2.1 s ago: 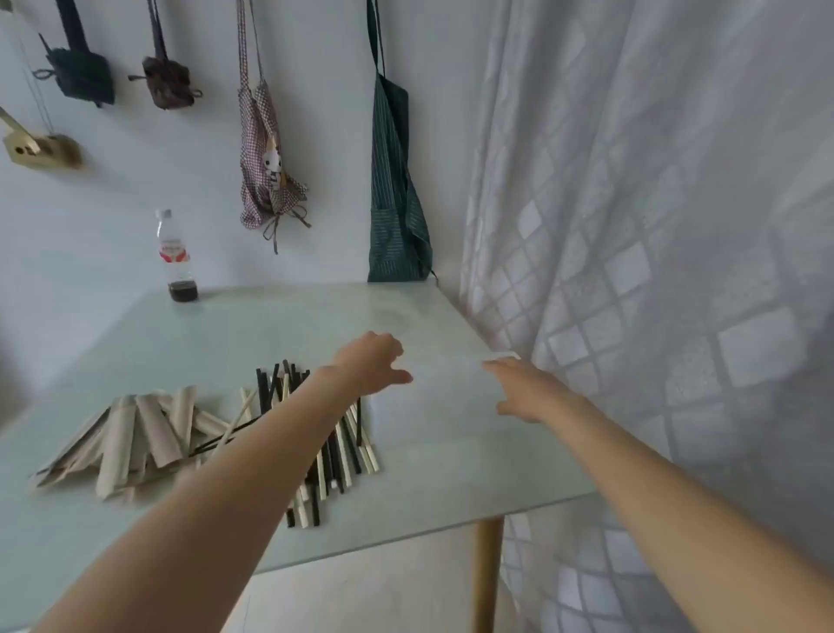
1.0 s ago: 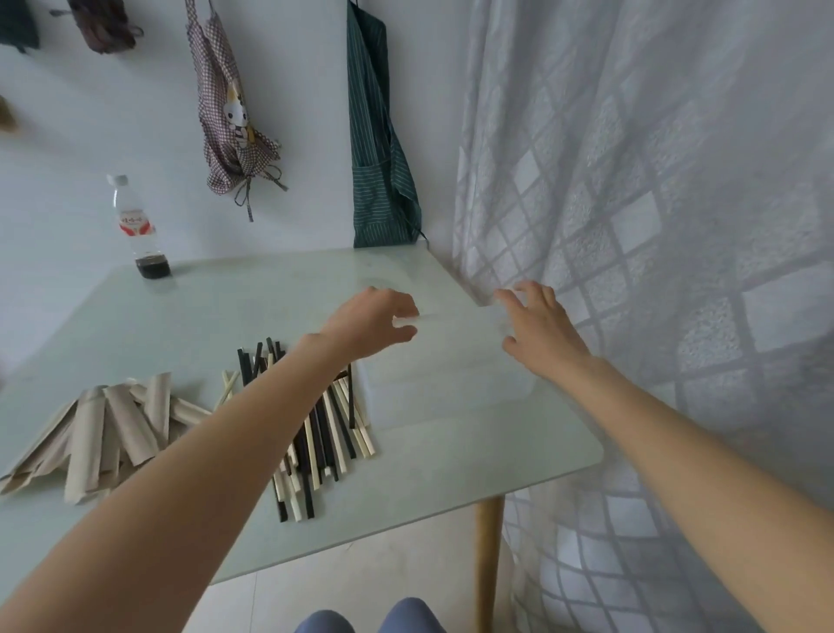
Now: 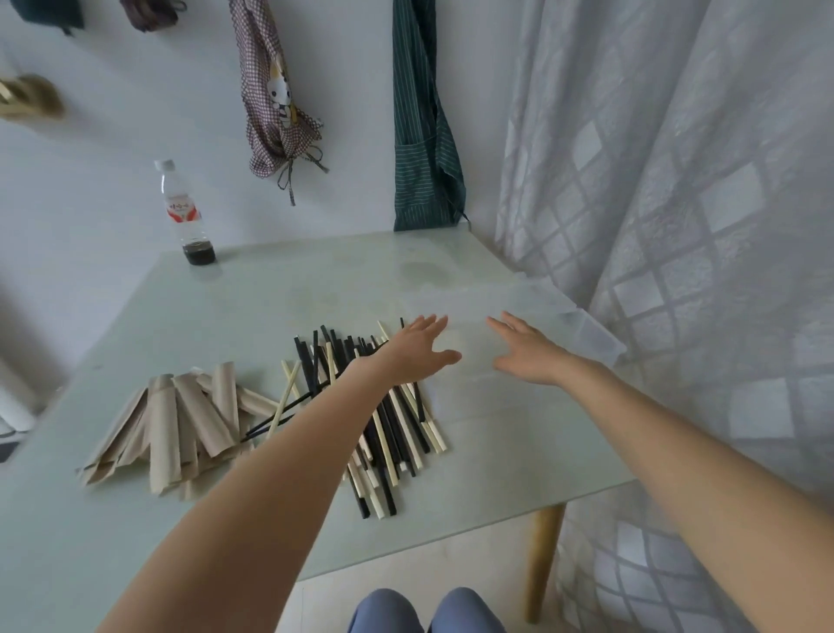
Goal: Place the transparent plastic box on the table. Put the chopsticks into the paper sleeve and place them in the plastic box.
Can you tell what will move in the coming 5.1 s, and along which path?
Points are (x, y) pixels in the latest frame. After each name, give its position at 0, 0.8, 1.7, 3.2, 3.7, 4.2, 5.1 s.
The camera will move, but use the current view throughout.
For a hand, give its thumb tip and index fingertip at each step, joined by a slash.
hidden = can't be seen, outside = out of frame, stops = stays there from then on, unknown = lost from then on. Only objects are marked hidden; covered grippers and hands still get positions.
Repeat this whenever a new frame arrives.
brown paper sleeve: (225, 397) (219, 397) (210, 396) (216, 366) (200, 355) (200, 343) (195, 336)
light wooden chopstick: (276, 418) (242, 466) (276, 323) (316, 362) (297, 342) (286, 343) (268, 350)
left hand: (457, 353)/(445, 312) (277, 430)/(252, 425) (222, 383)/(219, 385) (182, 337)/(179, 344) (173, 335)/(177, 323) (181, 325)/(188, 314) (217, 335)/(221, 339)
right hand: (497, 362)/(488, 316) (290, 388)/(280, 381) (292, 325)/(287, 331) (360, 312)/(356, 316) (336, 312)/(332, 317) (311, 325)/(308, 325) (290, 329)/(288, 328)

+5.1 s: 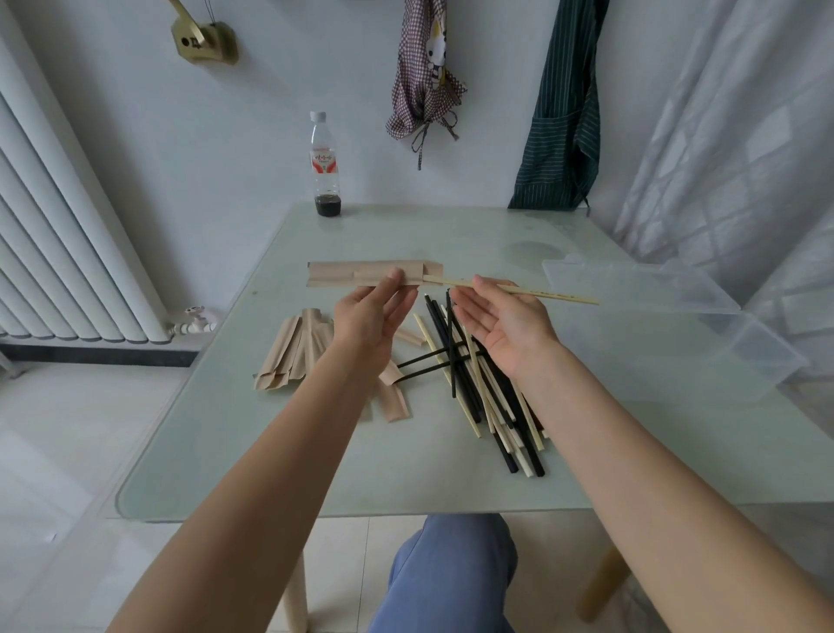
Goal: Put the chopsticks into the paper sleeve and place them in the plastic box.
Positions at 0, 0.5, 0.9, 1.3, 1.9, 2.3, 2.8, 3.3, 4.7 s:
brown paper sleeve: (373, 273) (371, 288) (367, 300) (352, 300) (338, 312) (346, 309) (344, 304) (359, 291) (438, 290)
light wooden chopstick: (502, 288) (453, 295) (421, 301) (405, 300) (388, 303) (403, 301) (402, 302) (414, 302) (494, 303)
light wooden chopstick: hidden hidden hidden (473, 368) (482, 306) (505, 293) (471, 298) (479, 307) (499, 298)
left hand: (399, 274)/(402, 278) (400, 290)/(403, 294) (407, 302)/(410, 305) (393, 299)/(395, 303) (381, 305)/(384, 310) (391, 304)/(393, 308) (389, 299)/(385, 303) (403, 296)/(401, 301) (476, 294)/(476, 300)
right hand: (471, 278)/(472, 277) (459, 288)/(462, 289) (451, 296)/(451, 294) (466, 363)/(478, 367) (466, 300)/(463, 303) (471, 290)/(470, 295) (476, 282)/(484, 288) (446, 294)/(443, 297) (506, 311)/(507, 305)

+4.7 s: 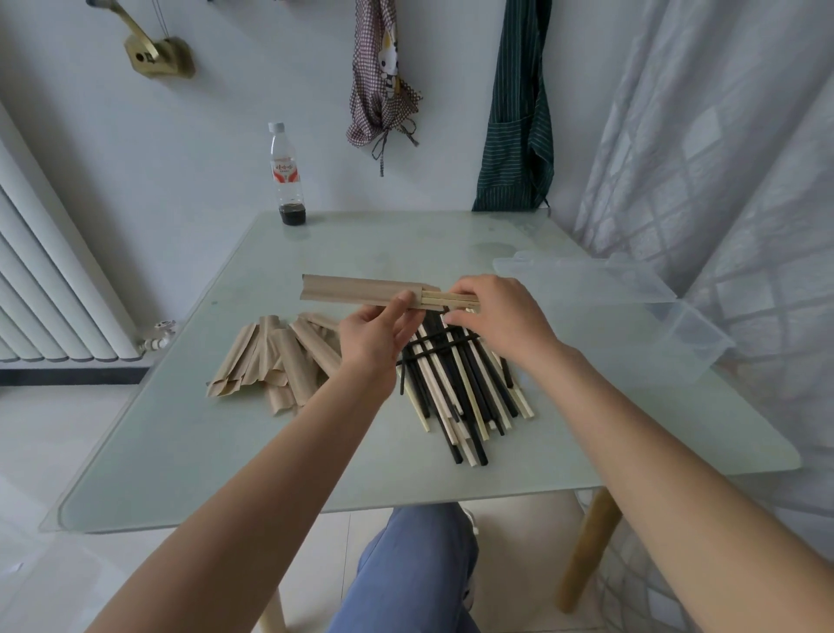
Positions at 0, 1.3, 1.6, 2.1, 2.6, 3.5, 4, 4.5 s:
brown paper sleeve: (367, 291) (573, 344) (573, 361) stops
light wooden chopstick: (420, 301) (606, 342) (604, 362) stops
light wooden chopstick: (425, 296) (608, 340) (606, 359) stops
brown paper sleeve: (317, 347) (317, 347) (317, 347) (317, 347) (331, 362) (346, 323) (351, 318) (349, 327)
black chopstick: hidden (402, 340) (402, 340) (402, 340) (404, 343) (437, 264) (457, 254) (451, 270)
left hand: (411, 294)/(412, 300) (567, 345)/(555, 342) (558, 322)/(560, 321) (362, 308)/(375, 308) (316, 358)/(345, 351) (362, 312)/(357, 302) (371, 318)/(368, 314) (359, 317)/(365, 328)
right hand: (442, 310)/(444, 304) (630, 348)/(615, 341) (602, 322)/(592, 330) (451, 320)/(442, 327) (400, 355)/(407, 368) (402, 284)/(403, 295) (404, 278)/(402, 286) (408, 278)/(402, 283)

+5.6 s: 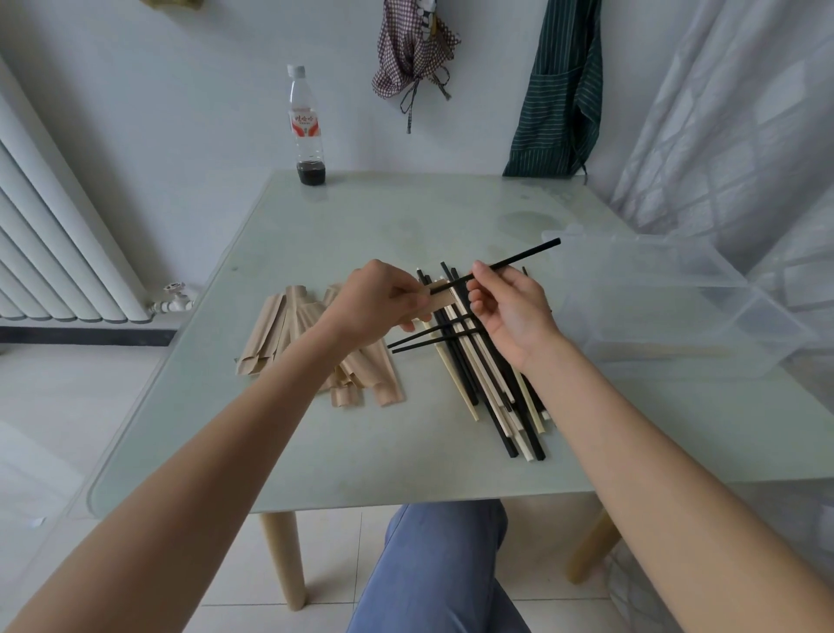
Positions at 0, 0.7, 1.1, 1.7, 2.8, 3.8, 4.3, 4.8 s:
brown paper sleeve: (404, 311) (397, 311) (399, 311) (386, 317) (400, 312) (479, 301) (564, 292) (637, 321)
black chopstick: (472, 275) (423, 289) (425, 290) (413, 294) (433, 286) (513, 283) (600, 277) (678, 317)
black chopstick: (455, 321) (455, 321) (458, 320) (494, 272) (497, 268) (542, 273) (606, 283) (682, 324)
left hand: (421, 296)/(426, 308) (407, 301)/(415, 312) (408, 302)/(416, 312) (397, 309)/(401, 322) (418, 301)/(420, 313) (491, 302)/(494, 315) (577, 291)/(578, 306) (675, 321)/(661, 327)
right hand: (472, 265)/(473, 271) (466, 312)/(460, 318) (452, 329)/(459, 337) (476, 277)/(473, 277) (474, 274)/(471, 277) (557, 263)/(552, 268) (612, 273)/(610, 290) (698, 311)/(677, 321)

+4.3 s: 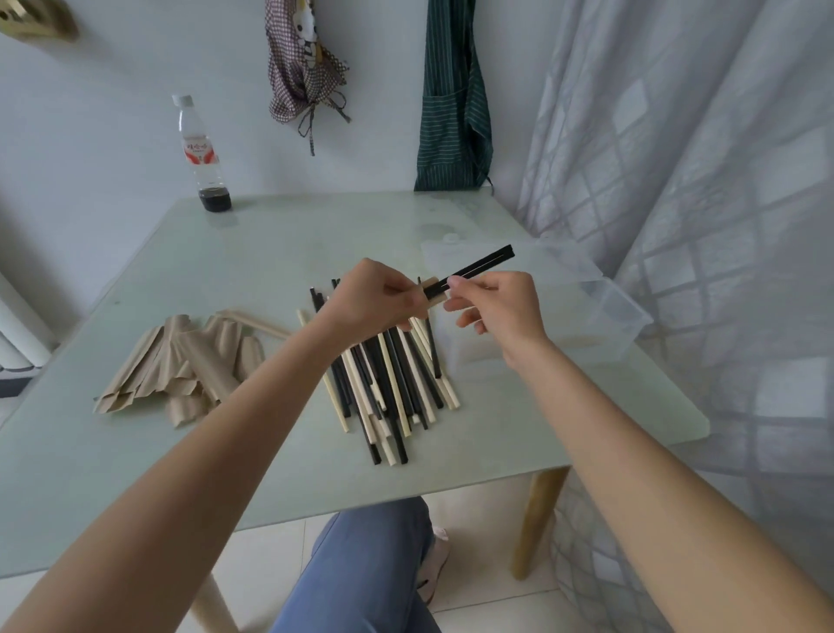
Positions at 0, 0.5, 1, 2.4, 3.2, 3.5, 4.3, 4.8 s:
brown paper sleeve: (407, 300) (497, 320) (490, 356) stops
black chopstick: (440, 283) (534, 313) (541, 348) stops
black chopstick: (444, 288) (537, 319) (543, 353) stops
brown paper sleeve: (208, 364) (208, 364) (208, 364) (179, 363) (174, 303) (206, 318) (228, 317) (176, 303)
light wooden chopstick: (325, 373) (325, 373) (325, 373) (303, 363) (300, 318) (311, 307) (303, 334) (308, 352)
left hand: (420, 298)/(423, 312) (527, 317)/(520, 324) (504, 315)/(511, 310) (194, 345)/(197, 330) (191, 299)/(198, 326) (229, 314)/(240, 303) (233, 295)/(256, 300) (174, 299)/(210, 293)
right hand: (451, 278)/(452, 294) (550, 306)/(538, 317) (531, 318)/(553, 326) (304, 348)/(313, 356) (295, 326)/(291, 330) (298, 314)/(292, 317) (303, 324)/(287, 336) (304, 342)/(296, 358)

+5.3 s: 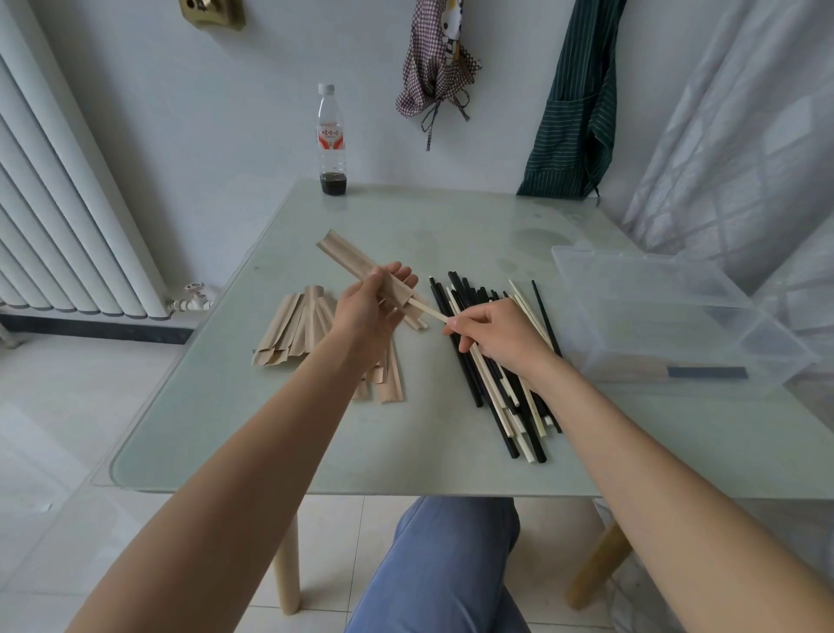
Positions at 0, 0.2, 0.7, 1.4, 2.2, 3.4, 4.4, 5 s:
brown paper sleeve: (366, 269) (365, 276) (353, 280) (365, 277) (360, 278) (346, 286) (353, 281) (351, 273)
light wooden chopstick: (467, 332) (467, 328) (467, 331) (455, 322) (443, 316) (396, 317) (415, 302) (414, 290)
light wooden chopstick: hidden hidden hidden hidden hidden (505, 353) (511, 282) (511, 286)
left hand: (379, 271)/(403, 269) (387, 278)/(397, 290) (377, 277)/(379, 285) (398, 286)/(396, 289) (393, 286)/(394, 288) (384, 296)/(383, 300) (402, 290)/(399, 292) (401, 280)/(403, 283)
right hand: (451, 317)/(441, 331) (462, 320)/(445, 330) (456, 331)/(456, 330) (448, 323)/(443, 319) (457, 318)/(456, 331) (483, 340)/(489, 346) (476, 285)/(472, 286) (476, 288)/(482, 292)

